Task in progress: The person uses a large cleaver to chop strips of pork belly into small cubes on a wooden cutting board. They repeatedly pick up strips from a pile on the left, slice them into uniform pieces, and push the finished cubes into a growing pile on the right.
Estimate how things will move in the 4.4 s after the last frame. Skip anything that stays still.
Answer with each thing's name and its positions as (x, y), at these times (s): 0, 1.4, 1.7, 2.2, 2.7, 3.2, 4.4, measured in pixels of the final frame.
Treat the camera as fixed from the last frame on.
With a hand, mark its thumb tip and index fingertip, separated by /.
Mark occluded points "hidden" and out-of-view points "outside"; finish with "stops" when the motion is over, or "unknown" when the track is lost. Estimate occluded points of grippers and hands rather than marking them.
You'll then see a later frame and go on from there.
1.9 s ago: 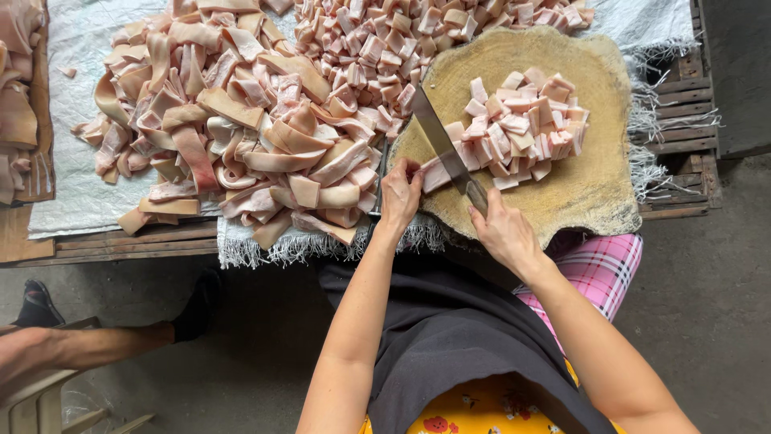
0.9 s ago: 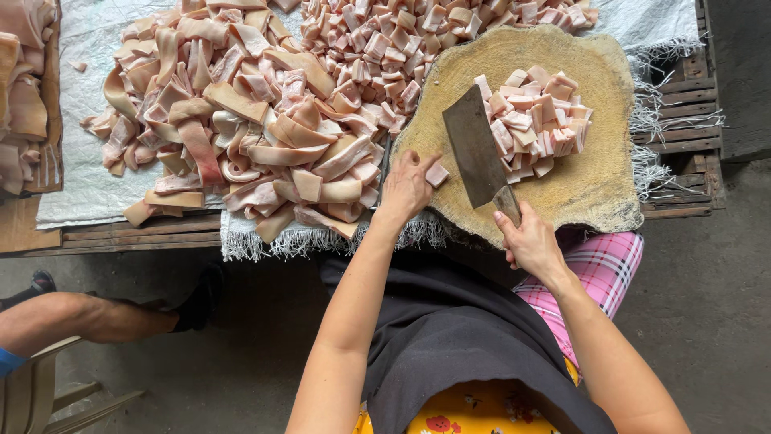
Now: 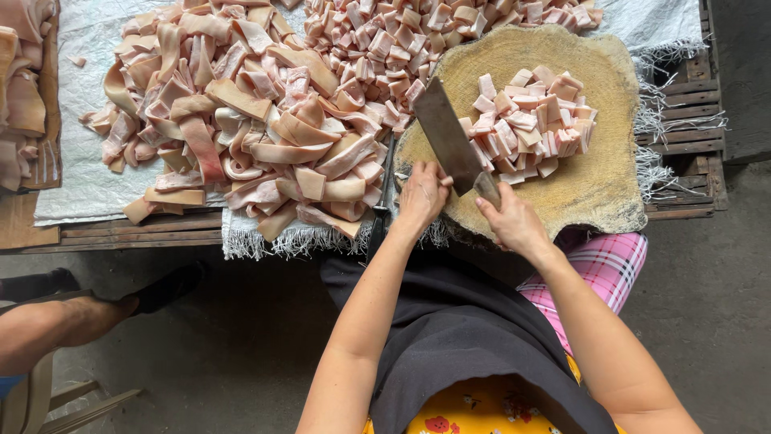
large steel cleaver: (451, 139) (580, 60) outside (540, 3) (538, 100) (530, 99) (516, 133)
small heap of pork cubes: (530, 123) (536, 30) outside hidden hidden hidden hidden
pale pink pork belly strip: hidden hidden hidden hidden hidden (336, 147) (459, 166)
left hand: (444, 185)/(437, 178) (535, 99)/(540, 51) (434, 26)/outside (480, 68)/(492, 32) (441, 27)/outside (349, 150)/(343, 139) (399, 160)/(411, 144)
right hand: (479, 201)/(492, 200) (545, 127)/(558, 127) (498, 70)/(508, 66) (539, 102)/(550, 94) (543, 172)/(559, 163) (537, 176)/(553, 165) (526, 202)/(548, 193)

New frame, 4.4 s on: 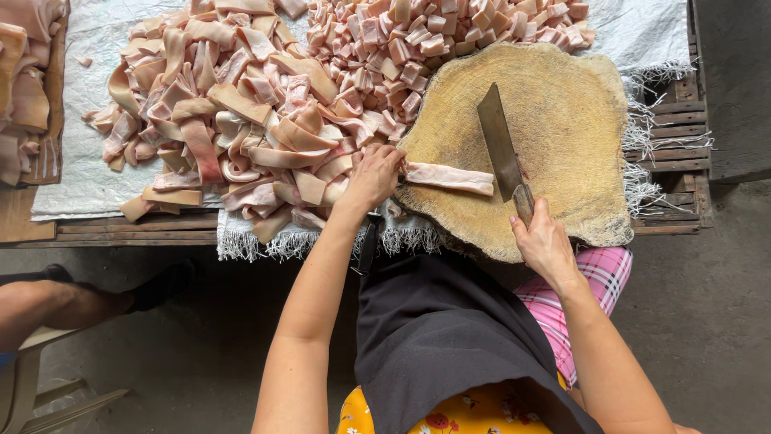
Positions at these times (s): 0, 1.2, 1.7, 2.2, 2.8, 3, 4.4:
large steel cleaver: (502, 147) (505, 145) (577, 109) (480, 87) (516, 130) (571, 132) (471, 147)
pale pink pork belly strip: (448, 177) (451, 179) (495, 151) (485, 161) (485, 161) (485, 161) (432, 178)
long curved pork belly strip: hidden (391, 153) (410, 146) (422, 150) (388, 142) (364, 151) (360, 146)
left hand: (390, 170)/(402, 155) (404, 166)/(409, 151) (487, 184)/(483, 136) (405, 142)/(402, 125) (406, 158)/(395, 159) (410, 154)/(402, 149) (409, 182)/(402, 177)
right hand: (512, 214)/(533, 206) (515, 213)/(534, 209) (565, 200)/(580, 194) (484, 188)/(495, 178) (526, 209)/(532, 203) (561, 207)/(577, 206) (497, 222)/(510, 209)

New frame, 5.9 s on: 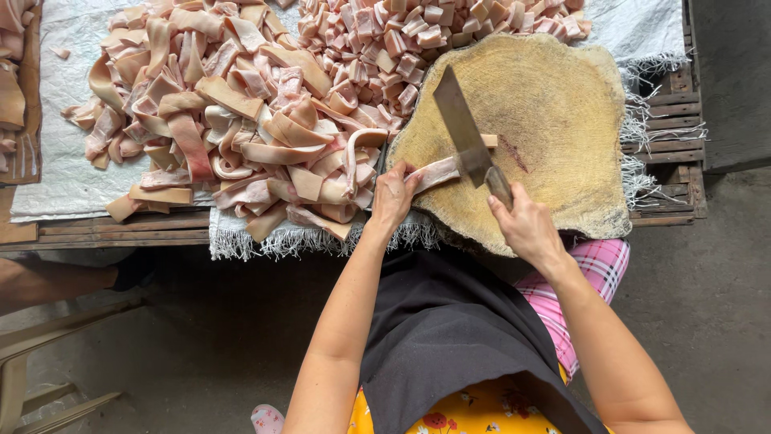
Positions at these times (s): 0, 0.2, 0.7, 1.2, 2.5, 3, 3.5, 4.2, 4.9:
large steel cleaver: (465, 130) (498, 77) (471, 105) (440, 145) (480, 73) (462, 135) (431, 150) (533, 109) (500, 128)
pale pink pork belly strip: (436, 172) (438, 170) (439, 169) (437, 172) (455, 164) (442, 166) (438, 173) (470, 155) hidden
left hand: (418, 172)/(412, 170) (424, 170)/(418, 167) (430, 167)/(424, 166) (416, 178)/(413, 170) (428, 170)/(421, 168) (423, 168)/(420, 165) (425, 172)/(423, 167) (450, 170)/(460, 134) (345, 147)/(341, 149)
right hand: (491, 196)/(502, 191) (508, 182)/(521, 178) (496, 190)/(505, 189) (464, 211)/(480, 198) (492, 185)/(504, 178) (486, 200)/(500, 189) (459, 215)/(478, 204) (530, 198)/(541, 199) (517, 201)/(534, 202)

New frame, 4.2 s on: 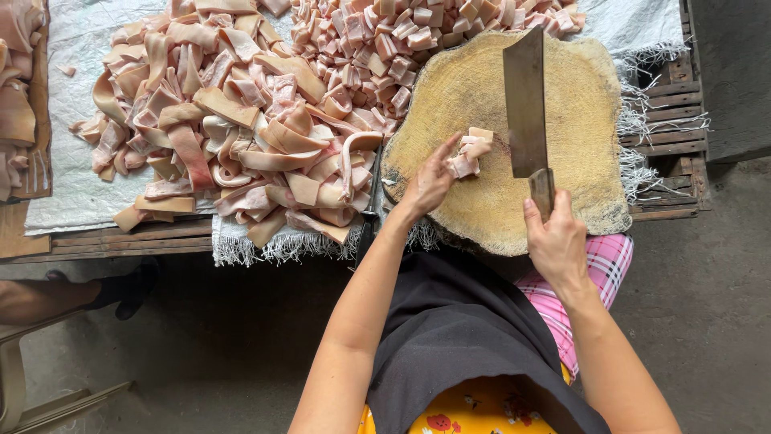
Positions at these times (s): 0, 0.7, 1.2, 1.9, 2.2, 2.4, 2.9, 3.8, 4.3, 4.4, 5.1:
large steel cleaver: (526, 111) (495, 131) (509, 133) (476, 90) (456, 141) (482, 89) (462, 126) (464, 96) (482, 81) (463, 96) (436, 135)
long curved pork belly strip: (351, 145) (347, 146) (442, 177) (428, 184) (422, 186) (426, 184) (425, 183) (434, 179) (434, 174) (437, 175) (430, 178)
left hand: (447, 174)/(455, 137) (341, 154)/(338, 156) (415, 197)/(417, 165) (395, 199)/(388, 192) (393, 201)/(387, 193) (400, 197)/(394, 191) (402, 192)/(397, 187) (417, 184)/(411, 181) (425, 179)/(416, 175) stops
right hand: (526, 201)/(538, 202) (514, 204)/(531, 204) (521, 202)/(541, 197) (489, 200)/(503, 193) (484, 205)/(495, 207) (501, 183)/(514, 181) (486, 196)/(499, 192) (480, 200)/(498, 193) (494, 187)/(508, 181) (476, 199)/(492, 190) (466, 207)/(481, 198)

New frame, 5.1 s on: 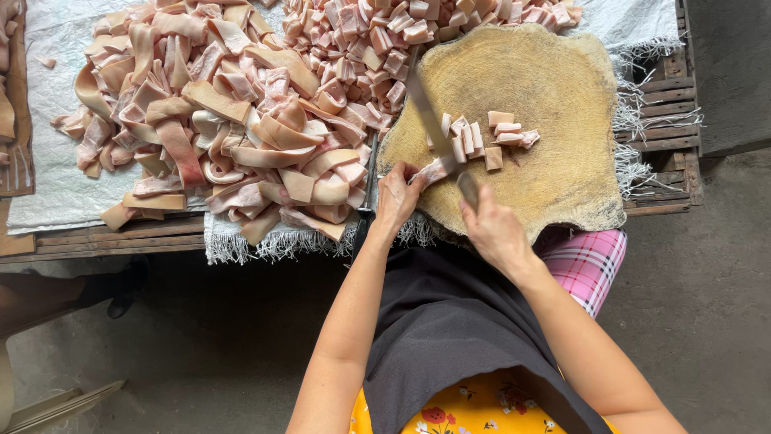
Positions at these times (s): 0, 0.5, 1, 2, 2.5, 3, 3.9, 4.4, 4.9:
large steel cleaver: (436, 130) (469, 82) (424, 137) (466, 145) (511, 128) (514, 127) (470, 127) (514, 41) (505, 82)
thick pork belly strip: hidden hidden hidden (346, 123) (346, 108) (453, 151) (441, 163) (447, 163) (448, 160)
left hand: (422, 176)/(414, 173) (415, 172)/(413, 160) (431, 178)/(424, 170) (361, 126)/(343, 111) (345, 109)/(338, 97) (401, 148)/(397, 139) (415, 170)/(407, 161) (416, 169)/(409, 163) (418, 171)/(412, 166)
right hand: (466, 203)/(481, 194) (490, 189)/(504, 180) (455, 205)/(473, 197) (497, 212)/(511, 208) (522, 197)/(542, 192) (523, 197)/(544, 192) (492, 195)/(510, 183) (516, 180)/(527, 171) (520, 180)/(531, 171)

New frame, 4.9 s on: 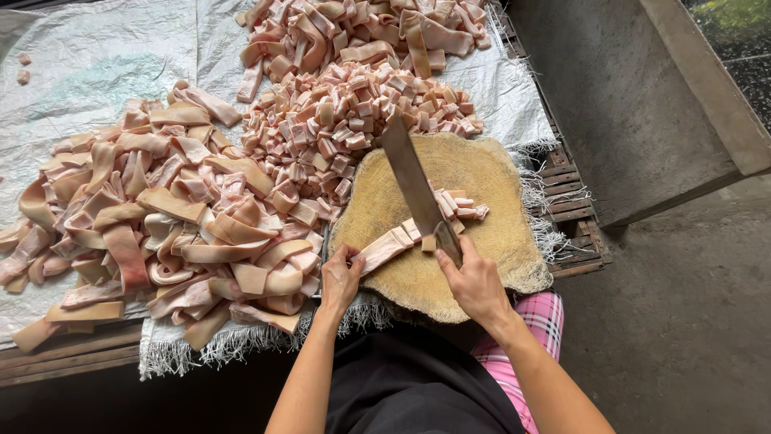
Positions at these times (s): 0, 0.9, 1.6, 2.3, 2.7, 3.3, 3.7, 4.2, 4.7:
large steel cleaver: (416, 183) (413, 169) (401, 193) (405, 185) (448, 212) (401, 232) (389, 247) (381, 203) (377, 246)
thick pork belly strip: (385, 247) (386, 253) (386, 261) (396, 226) (400, 227) (386, 249) (386, 250) (377, 251) (385, 221)
left hand: (361, 258)/(356, 255) (374, 255)/(371, 251) (369, 266)/(367, 261) (371, 247)/(370, 239) (386, 234)/(396, 205) (382, 250)/(375, 243) (378, 253)/(373, 246) (367, 254)/(366, 247) (286, 252)/(283, 237)
right hand: (439, 255)/(448, 248) (439, 260)/(447, 252) (432, 281)/(440, 269) (434, 259)/(440, 260) (463, 278)/(475, 271) (430, 295)/(440, 292) (423, 304)/(436, 295) (407, 248)/(416, 244) (416, 293)/(426, 284)

